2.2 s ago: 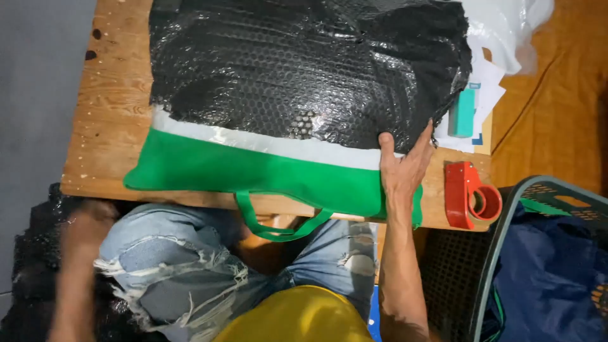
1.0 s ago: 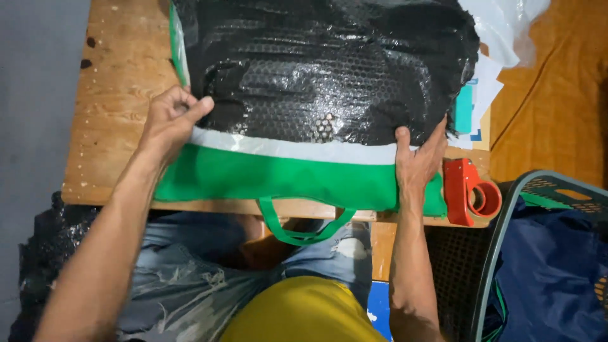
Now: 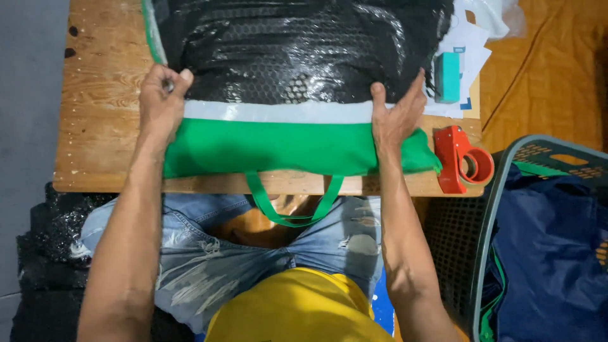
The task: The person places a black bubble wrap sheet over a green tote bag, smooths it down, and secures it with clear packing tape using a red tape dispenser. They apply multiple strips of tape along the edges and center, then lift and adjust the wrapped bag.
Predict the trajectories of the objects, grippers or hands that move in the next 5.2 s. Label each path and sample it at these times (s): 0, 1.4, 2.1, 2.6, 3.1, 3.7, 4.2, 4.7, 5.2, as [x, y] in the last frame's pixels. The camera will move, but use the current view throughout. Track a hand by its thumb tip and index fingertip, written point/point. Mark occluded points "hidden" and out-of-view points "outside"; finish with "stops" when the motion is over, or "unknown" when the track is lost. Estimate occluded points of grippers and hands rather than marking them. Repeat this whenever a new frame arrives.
black bubble wrap sheet: [302, 33] [300, 49] [294, 37] [290, 37] [281, 41] [283, 36] [285, 33] [284, 35] [279, 29]
green and white tote bag: [296, 78] [292, 93] [286, 84] [283, 80] [281, 76] stops
left hand: [184, 73]/[179, 82] [192, 86]/[182, 100] [181, 83]/[175, 86] [174, 27]/[157, 43] outside outside outside/[134, 19] [156, 47]/[145, 41] [145, 13]/outside
right hand: [375, 84]/[424, 70] [382, 100]/[427, 89] [371, 100]/[425, 85] [379, 97]/[427, 80] [465, 7]/[458, 18] outside/[434, 11] outside [330, 81]/[337, 30] [334, 85]/[341, 34]

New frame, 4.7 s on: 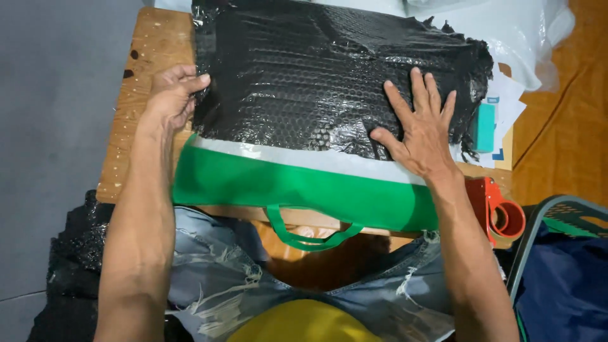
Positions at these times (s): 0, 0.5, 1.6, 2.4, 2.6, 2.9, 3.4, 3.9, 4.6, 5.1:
left hand: [210, 78]/[201, 72] [209, 52]/[169, 34] [323, 119]/[313, 61] [325, 122]/[314, 61] [325, 122]/[313, 63] [325, 121]/[314, 62] [325, 122]/[315, 62] [323, 120]/[313, 60] [302, 78]/[281, 32] [294, 66]/[280, 29]
right hand: [374, 130]/[386, 84] [378, 134]/[389, 87] [375, 134]/[389, 88] [364, 105]/[376, 61] [332, 33]/[343, 5] outside [334, 8]/[332, 10] [329, 111]/[333, 70] [351, 121]/[379, 81] [350, 122]/[381, 82]

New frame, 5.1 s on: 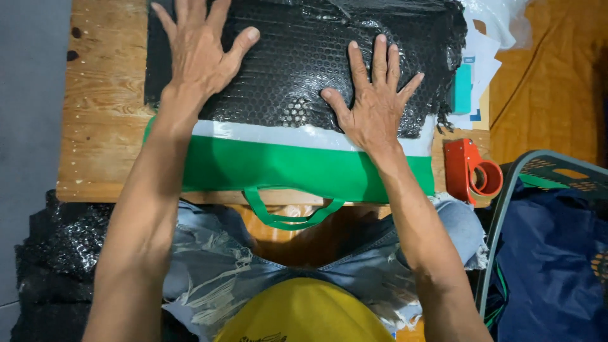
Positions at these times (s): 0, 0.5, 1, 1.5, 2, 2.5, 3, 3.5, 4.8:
red tape dispenser: [470, 172] [470, 172] [464, 160] [502, 157] [409, 196] [376, 219] [363, 225] [362, 234] [507, 161]
strip of clear tape: hidden hidden hidden hidden hidden hidden hidden [355, 188] [401, 193]
left hand: [255, 30]/outside [308, 109]/[308, 51] [308, 108]/[307, 48] [310, 109]/[309, 48] [342, 127]/[341, 74] [370, 190]/[375, 180] [359, 180]/[362, 187] [352, 168]/[356, 149] [375, 186]/[371, 144]
right hand: [323, 91]/[352, 44] [329, 97]/[362, 54] [446, 158]/[485, 160] [495, 168]/[498, 170] [400, 216]/[405, 195] [362, 236]/[382, 232] [336, 245]/[376, 242] [339, 255]/[378, 252] [482, 177]/[520, 181]

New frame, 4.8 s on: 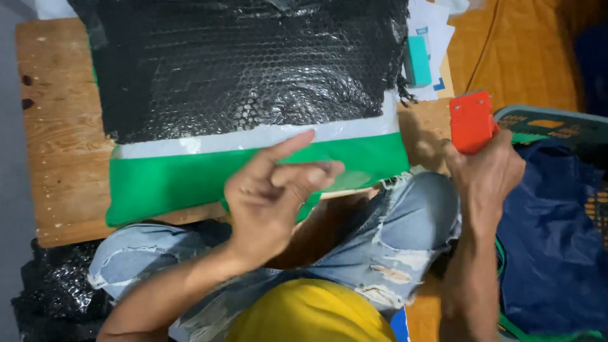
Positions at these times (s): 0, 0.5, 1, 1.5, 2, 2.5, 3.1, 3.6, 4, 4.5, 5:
red tape dispenser: [472, 123] [433, 140] [439, 148] stops
strip of clear tape: [344, 178] [298, 149] [291, 140] [279, 130] [279, 126] [276, 129] [271, 127] stops
left hand: [317, 175]/[307, 135] [255, 133]/[252, 102] [247, 126]/[245, 98] [252, 115]/[224, 80] [283, 125]/[217, 71] [255, 119]/[226, 77] [253, 119]/[222, 76] [257, 117]/[212, 70] [262, 120]/[213, 71] [247, 117]/[207, 71] [249, 117]/[210, 69]
right hand: [451, 144]/[488, 141] [423, 143]/[448, 129] [310, 139]/[311, 142] [307, 130]/[306, 137] [304, 128]/[305, 133] [296, 126]/[296, 135] [290, 123]/[297, 124] [290, 122]/[317, 111] [287, 123]/[318, 117] [238, 164]/[254, 107] [284, 116]/[326, 75]

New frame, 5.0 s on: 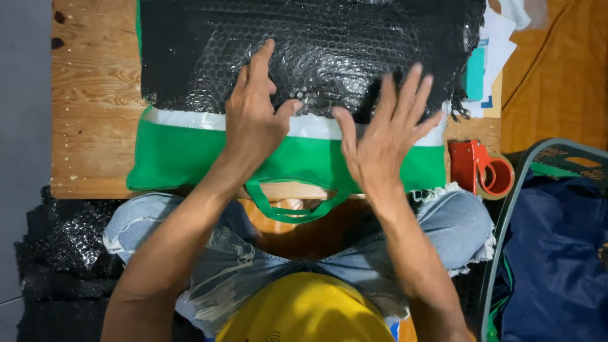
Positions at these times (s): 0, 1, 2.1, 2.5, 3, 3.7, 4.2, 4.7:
left hand: [297, 102]/[269, 42] [299, 111]/[271, 44] [294, 121]/[275, 44] [293, 120]/[274, 45] [291, 120]/[274, 45] [292, 119]/[275, 46] [309, 117]/[295, 68] [331, 171]/[295, 106]
right hand: [336, 109]/[388, 72] [315, 114]/[380, 58] [325, 120]/[382, 62] [298, 109]/[367, 49] [292, 126]/[360, 58] [316, 145]/[358, 94] [341, 100]/[374, 61] [335, 102]/[369, 65]

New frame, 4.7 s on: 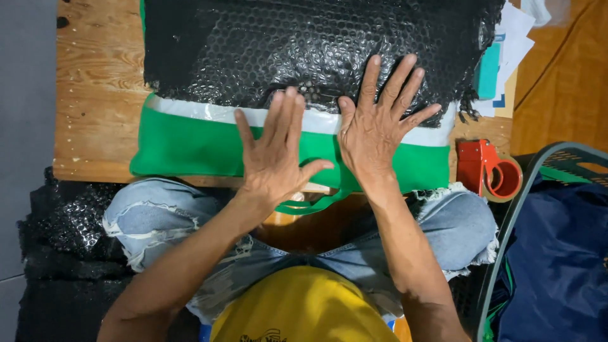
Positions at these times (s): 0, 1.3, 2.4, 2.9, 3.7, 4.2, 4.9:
red tape dispenser: [486, 168] [487, 160] [385, 220] [360, 221] [353, 236] [353, 233] [372, 233]
left hand: [333, 167]/[299, 99] [321, 175]/[296, 115] [340, 147]/[375, 158] [347, 184]/[351, 163] [327, 169]/[337, 156] [330, 171]/[339, 153] [367, 229]/[381, 208]
right hand: [340, 97]/[377, 59] [484, 160]/[509, 149] [395, 231]/[393, 229] [344, 249]/[366, 233] [337, 263]/[367, 249] [339, 255]/[364, 225] [345, 242]/[385, 212]

